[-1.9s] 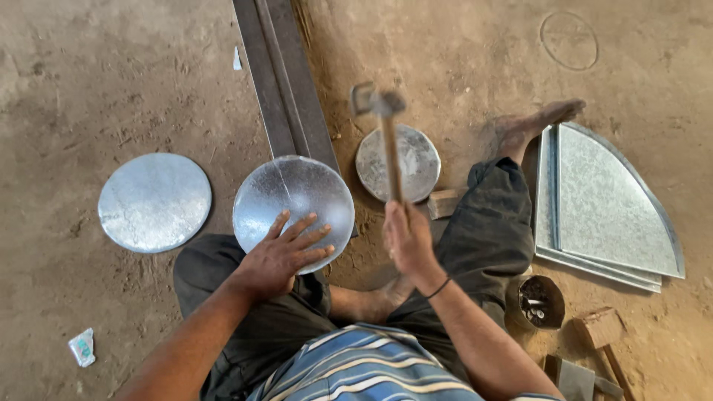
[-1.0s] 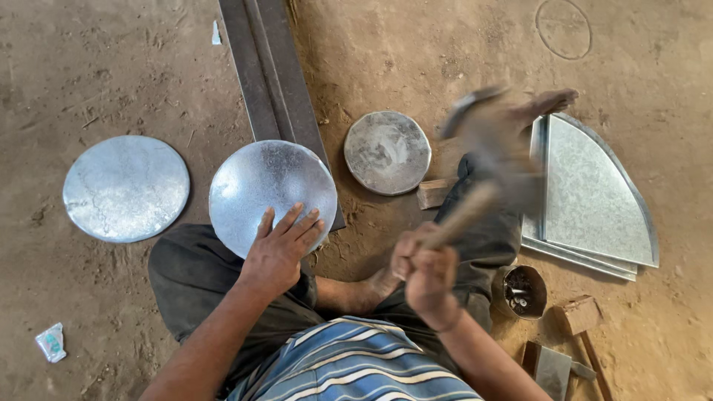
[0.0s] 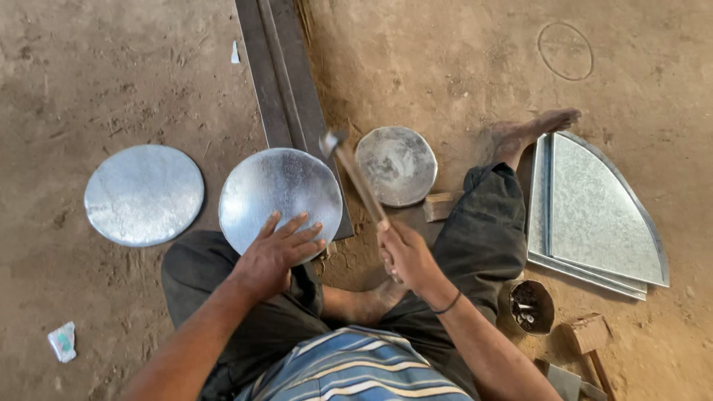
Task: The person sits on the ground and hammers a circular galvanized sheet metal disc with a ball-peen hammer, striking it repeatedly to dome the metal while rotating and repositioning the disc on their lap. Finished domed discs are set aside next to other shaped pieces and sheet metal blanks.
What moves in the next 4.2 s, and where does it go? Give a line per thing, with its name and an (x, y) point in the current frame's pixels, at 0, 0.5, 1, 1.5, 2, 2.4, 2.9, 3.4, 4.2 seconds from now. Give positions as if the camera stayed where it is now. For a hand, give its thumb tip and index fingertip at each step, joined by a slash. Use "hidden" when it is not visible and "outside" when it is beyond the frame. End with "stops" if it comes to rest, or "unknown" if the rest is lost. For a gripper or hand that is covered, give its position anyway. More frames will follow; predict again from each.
shiny galvanized metal disc: (281, 207) (279, 203) (279, 201) (279, 201) (280, 201) (290, 166) (301, 203) (291, 205) (319, 213)
steel hammer with wooden handle: (362, 192) (389, 163) (352, 183) (389, 212) (380, 246) (394, 271) (381, 289) stops
left hand: (283, 264)/(323, 242) (279, 265)/(317, 244) (279, 261)/(316, 240) (280, 265)/(316, 245) (279, 263)/(316, 244) (258, 221)/(261, 197) (268, 189)/(225, 166) (270, 135)/(267, 169) (282, 173)/(270, 195)
right hand: (383, 227)/(384, 249) (391, 206)/(389, 234) (363, 202)/(369, 227) (394, 242)/(392, 262) (388, 274)/(389, 294) (390, 299)/(398, 304) (335, 158)/(353, 153) (317, 135)/(323, 169) (320, 151)/(325, 146)

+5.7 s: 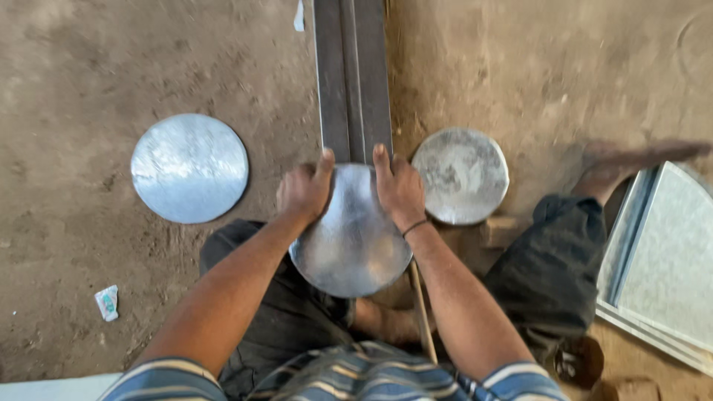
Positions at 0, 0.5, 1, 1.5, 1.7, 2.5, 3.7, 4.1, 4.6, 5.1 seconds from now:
shiny galvanized metal disc: (351, 229) (359, 243) (355, 248) (352, 230) (351, 232) (338, 229) (344, 218) (345, 217) (348, 211) (347, 205)
steel hammer with wooden handle: (420, 306) (420, 306) (420, 306) (420, 306) (420, 306) (460, 315) (462, 283) (448, 288) (445, 292) (430, 290)
left hand: (334, 151)/(324, 174) (325, 177)/(312, 189) (344, 176)/(326, 196) (346, 154)/(322, 170) (336, 155)/(323, 189) (321, 197)/(299, 187) (316, 193)/(297, 213) (318, 194)/(305, 201) (319, 197)/(306, 187) (321, 208)/(300, 202)
right hand: (372, 141)/(386, 171) (375, 160)/(396, 181) (381, 149)/(391, 176) (373, 154)/(388, 181) (380, 159)/(391, 195) (454, 290)/(443, 279) (444, 290)/(445, 296) (435, 292)/(433, 300) (422, 296)/(423, 303) (414, 298)/(418, 297)

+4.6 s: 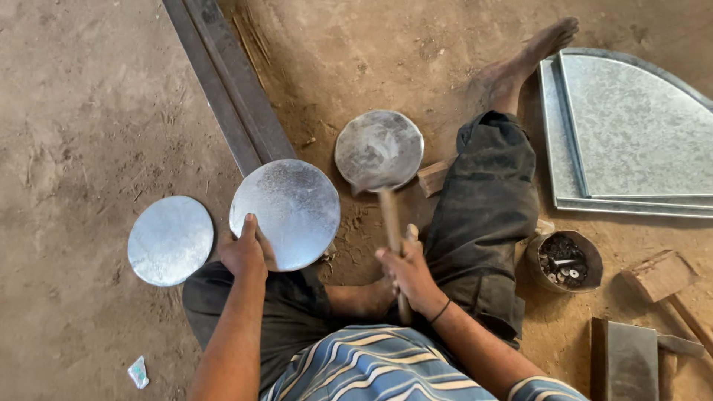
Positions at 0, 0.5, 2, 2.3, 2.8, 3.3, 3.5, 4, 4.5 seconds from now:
steel hammer with wooden handle: (394, 245) (380, 249) (389, 244) (385, 251) (413, 229) (383, 248) (408, 233) (386, 253) (407, 238)
left hand: (250, 211)/(243, 210) (258, 220)/(247, 225) (266, 199)/(251, 200) (262, 209)/(251, 210) (251, 211)/(226, 221) (262, 205)/(249, 212) (261, 209)/(248, 214) (260, 217)/(250, 219) (262, 222)/(252, 224)
right hand: (375, 257)/(381, 263) (367, 261)/(375, 260) (375, 257)/(385, 259) (371, 265)/(380, 267) (396, 241)/(404, 245) (372, 267)/(376, 262) (391, 244)/(399, 251) (373, 270)/(384, 270) (391, 249)/(400, 257)

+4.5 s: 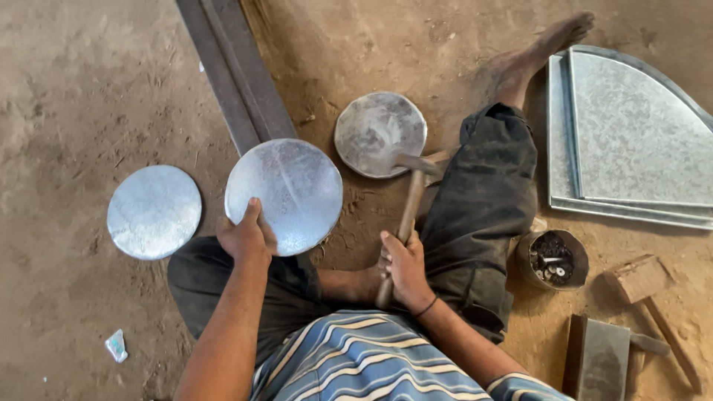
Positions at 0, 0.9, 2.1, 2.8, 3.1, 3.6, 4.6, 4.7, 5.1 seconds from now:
steel hammer with wooden handle: (404, 226) (379, 234) (379, 230) (380, 235) (383, 236) (404, 224) (416, 220) (417, 225) (404, 231)
left hand: (255, 199)/(244, 200) (261, 173)/(237, 168) (254, 173)/(236, 180) (253, 189)/(242, 189) (254, 190)/(239, 193) (253, 189)/(240, 190) (247, 200)/(219, 205) (245, 185)/(230, 190) (253, 188)/(242, 189)
right hand: (387, 236)/(395, 245) (367, 244)/(377, 244) (363, 238)/(373, 241) (368, 247)/(377, 248) (367, 250)/(376, 249) (390, 231)/(399, 240) (400, 225)/(402, 228) (398, 230)/(404, 238) (391, 236)/(398, 241)

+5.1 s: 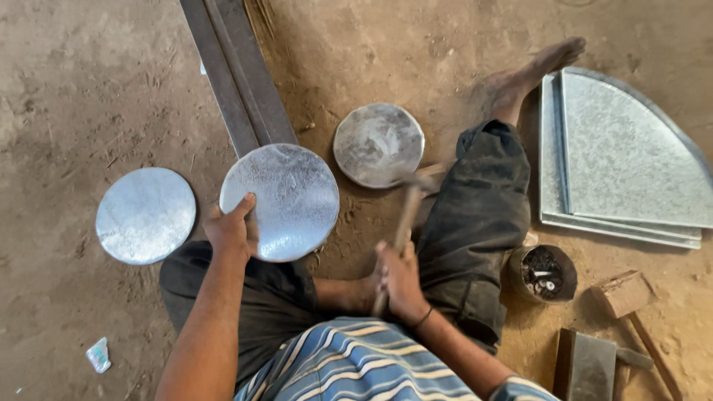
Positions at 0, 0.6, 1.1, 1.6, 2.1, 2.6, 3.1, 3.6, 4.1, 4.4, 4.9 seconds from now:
shiny galvanized metal disc: (280, 203) (278, 200) (277, 197) (272, 200) (275, 205) (279, 201) (278, 197) (279, 199) (275, 200) (277, 197) (292, 195)
steel hammer with wooden handle: (400, 242) (400, 234) (372, 248) (375, 241) (393, 237) (374, 247) (396, 235) (399, 232) (382, 244) (377, 247) (382, 256)
left hand: (251, 194)/(239, 195) (250, 199)/(239, 198) (251, 204)/(236, 201) (251, 184)/(233, 183) (246, 198)/(232, 199) (252, 198)/(239, 197) (250, 210)/(223, 219) (254, 191)/(241, 190) (248, 196)/(237, 199) (248, 199)/(235, 195) (241, 226)/(254, 222)
right hand: (387, 246)/(394, 251) (381, 250)/(389, 252) (357, 267)/(364, 262) (362, 254)/(363, 245) (374, 244)/(383, 258) (361, 266)/(368, 263) (378, 250)/(384, 253) (388, 238)/(396, 242) (365, 259)/(374, 257) (359, 262)/(367, 261) (369, 258)/(385, 263)

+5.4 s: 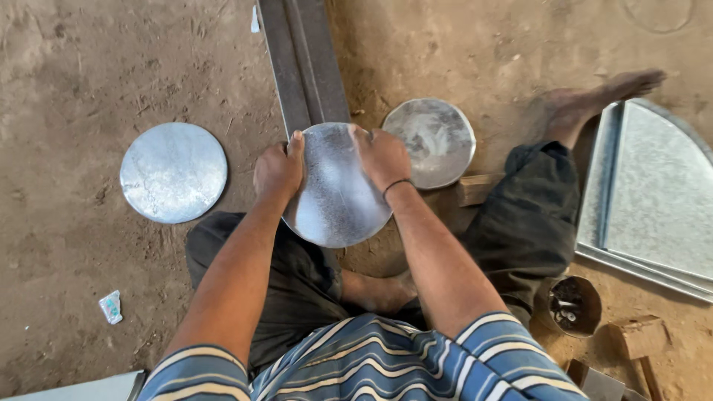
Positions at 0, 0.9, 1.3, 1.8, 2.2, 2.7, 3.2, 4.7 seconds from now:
shiny galvanized metal disc: (336, 185) (173, 167) (159, 174) stops
mottled gray metal disc: (429, 143) (429, 141) (380, 100) (309, 178) (313, 179) (313, 180) (310, 183) (302, 172)
steel hammer with wooden handle: (414, 260) (411, 259) (411, 259) (418, 252) (414, 186) (412, 138) (425, 142) (396, 234)
left hand: (299, 133)/(291, 149) (115, 180)/(127, 190) (221, 170)/(250, 154) (279, 170)/(272, 178) (287, 171)/(266, 159) (281, 172)/(266, 168) (274, 174)/(249, 167) (262, 170)/(238, 167)
right hand: (348, 121)/(369, 148) (447, 155)/(444, 173) (396, 175)/(399, 164) (413, 271)/(414, 263) (427, 241)/(416, 242) (426, 171)/(418, 197) (428, 202)/(417, 225) (414, 243)/(409, 266)

